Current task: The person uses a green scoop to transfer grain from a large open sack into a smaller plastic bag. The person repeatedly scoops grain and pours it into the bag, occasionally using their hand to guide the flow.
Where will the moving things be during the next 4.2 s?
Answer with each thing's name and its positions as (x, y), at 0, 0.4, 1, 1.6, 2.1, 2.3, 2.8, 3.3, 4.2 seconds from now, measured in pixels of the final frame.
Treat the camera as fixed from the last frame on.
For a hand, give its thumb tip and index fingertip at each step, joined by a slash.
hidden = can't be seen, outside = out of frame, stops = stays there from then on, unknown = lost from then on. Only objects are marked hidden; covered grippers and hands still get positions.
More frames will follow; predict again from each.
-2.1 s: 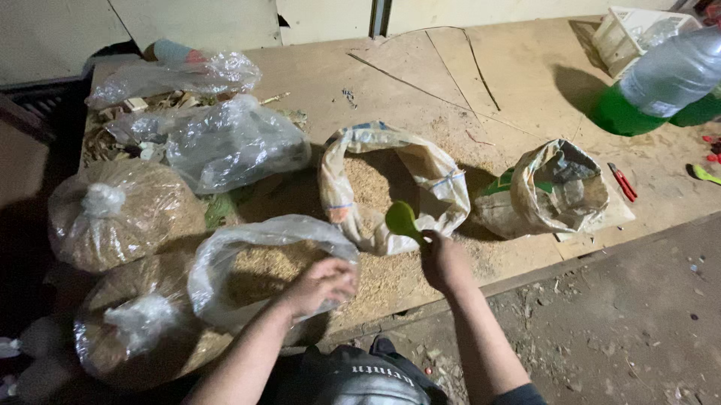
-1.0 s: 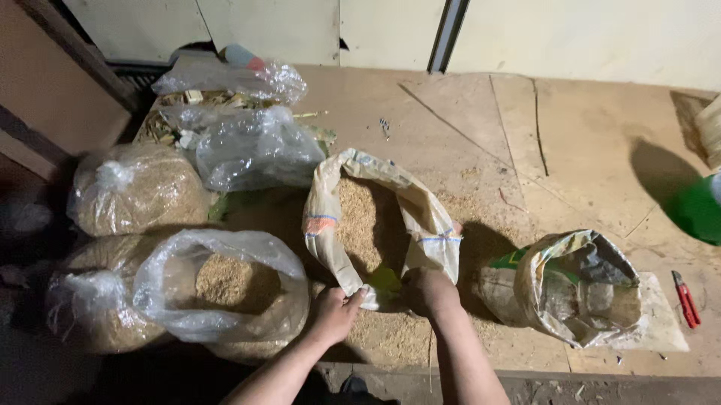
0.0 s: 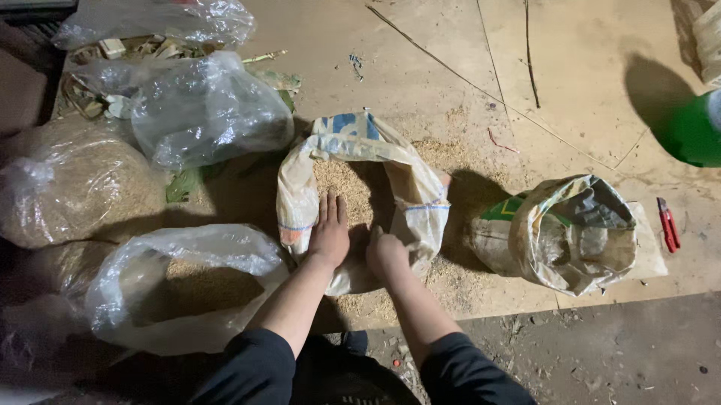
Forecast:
green plastic scoop: hidden hidden (370, 222) (363, 226) (253, 266) (206, 286) (215, 306) (252, 298) hidden
left hand: (338, 226)/(338, 196) (359, 238)/(336, 195) (370, 231)/(342, 191) (299, 258)/(289, 229) (175, 292)/(168, 265) (141, 309)/(134, 281) (129, 336)/(132, 305) (181, 325)/(183, 294) (355, 270)/(343, 222)
right hand: (374, 231)/(378, 250) (373, 235)/(380, 226) (381, 245)/(385, 232) (382, 248)/(383, 236) (275, 293)/(289, 278) (226, 316)/(242, 298) (242, 328)/(247, 319) (280, 340)/(279, 321) (389, 238)/(391, 233)

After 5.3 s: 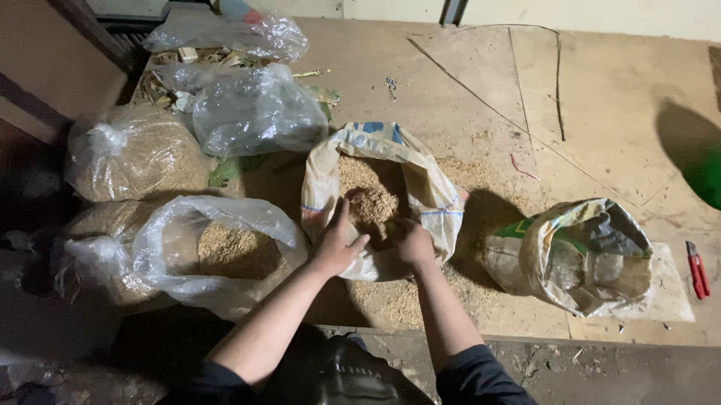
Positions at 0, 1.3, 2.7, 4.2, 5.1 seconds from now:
green plastic scoop: (376, 210) (190, 239) (391, 224) (374, 201) (364, 199)
left hand: (368, 239)/(344, 199) (130, 258)/(127, 229) (335, 234)/(338, 221) (345, 197)/(341, 170) (347, 200)/(341, 170)
right hand: (391, 227)/(392, 221) (207, 259)/(215, 250) (396, 255)/(404, 230) (372, 210)/(378, 218) (384, 223)/(375, 213)

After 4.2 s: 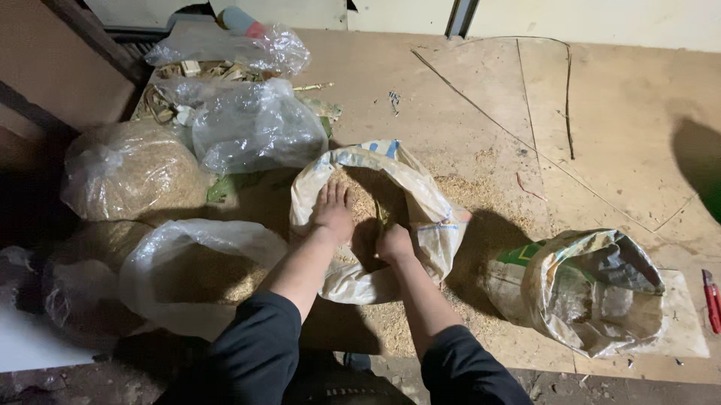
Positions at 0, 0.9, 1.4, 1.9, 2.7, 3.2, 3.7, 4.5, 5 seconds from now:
green plastic scoop: (381, 216) (370, 215) (315, 222) (224, 269) (237, 292) (370, 268) (394, 234) (384, 251) (388, 255)
left hand: (351, 214)/(347, 186) (352, 222)/(346, 190) (215, 243)/(229, 234) (165, 269)/(179, 259) (173, 270)/(188, 257) (295, 275)/(304, 258) (361, 251)/(357, 208) (363, 260)/(347, 201) (364, 255)/(353, 204)
right hand: (379, 226)/(385, 234) (391, 240)/(382, 230) (334, 249)/(337, 245) (236, 298)/(246, 294) (249, 316)/(262, 305) (377, 296)/(392, 281) (391, 248)/(394, 252) (381, 262)/(391, 246) (385, 258)/(396, 267)

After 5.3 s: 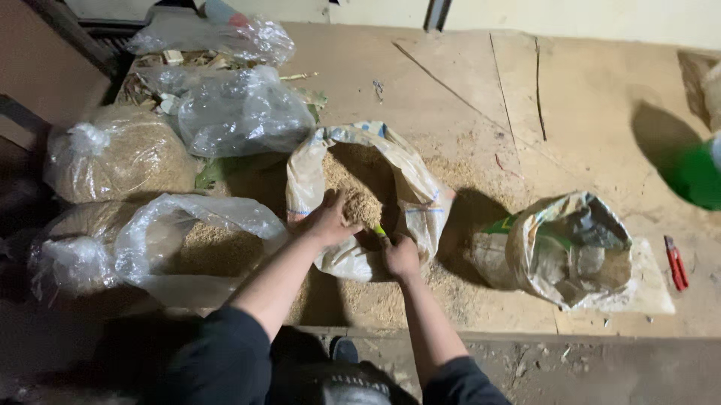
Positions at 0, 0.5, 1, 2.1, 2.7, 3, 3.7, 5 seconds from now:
green plastic scoop: (367, 215) (339, 208) (251, 241) (260, 259) (375, 247) (385, 241) (381, 200) (331, 192)
left hand: (361, 230)/(342, 188) (265, 234)/(264, 214) (200, 262)/(203, 246) (191, 289)/(200, 257) (276, 262)/(279, 231) (338, 248)/(341, 222) (347, 228)/(336, 189) (243, 214)/(250, 200)
right hand: (384, 235)/(388, 238) (364, 237)/(360, 241) (277, 274)/(279, 277) (263, 307)/(274, 308) (381, 277)/(391, 264) (398, 254)/(401, 252) (380, 217)/(385, 217) (360, 217)/(359, 210)

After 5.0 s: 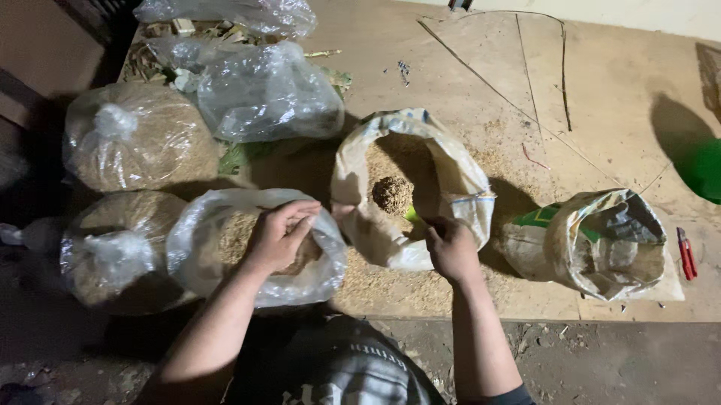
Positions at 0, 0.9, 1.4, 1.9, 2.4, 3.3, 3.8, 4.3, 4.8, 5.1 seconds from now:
green plastic scoop: (397, 199) (282, 250) (331, 239) (406, 229) (441, 213) (409, 241) (407, 231) (405, 222) (405, 207) (379, 210)
left hand: (314, 220)/(318, 204) (228, 254)/(239, 237) (251, 256)/(262, 236) (359, 285)/(359, 301) (390, 235)/(381, 238) (386, 218)/(384, 182) (391, 227)/(380, 187) (388, 218)/(378, 182) (379, 222)/(372, 191) (320, 233)/(326, 215)
right hand: (429, 226)/(424, 218) (312, 283)/(294, 284) (348, 287)/(341, 280) (420, 261)/(425, 253) (457, 245)/(459, 233) (426, 234)/(424, 233) (412, 223)/(412, 233) (410, 224)/(411, 223) (419, 228)/(420, 222) (394, 235)/(394, 229)

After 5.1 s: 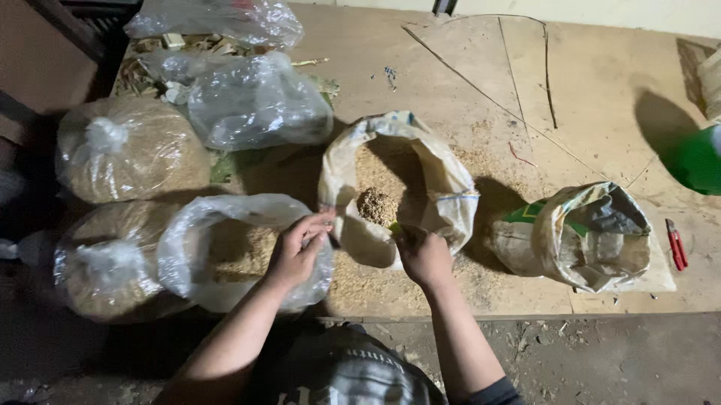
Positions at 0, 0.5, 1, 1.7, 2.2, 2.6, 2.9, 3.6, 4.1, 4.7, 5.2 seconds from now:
green plastic scoop: (381, 209) (292, 236) (294, 235) (422, 233) (434, 220) (420, 197) (418, 202) (412, 208) (407, 202) (402, 195) (396, 202)
left hand: (325, 234)/(330, 217) (239, 247)/(240, 228) (230, 257)/(232, 236) (350, 248)/(356, 222) (389, 232)/(394, 199) (386, 233)/(385, 198) (389, 231)/(386, 194) (392, 225)/(379, 173) stops
right hand: (397, 233)/(397, 227) (312, 264)/(319, 254) (313, 274)/(316, 254) (432, 266)/(437, 250) (442, 248)/(450, 227) (424, 218)/(428, 200) (423, 210)/(420, 205) (417, 217)/(419, 210) (417, 214)/(418, 209) (416, 213)/(418, 207) (417, 223)/(421, 215)

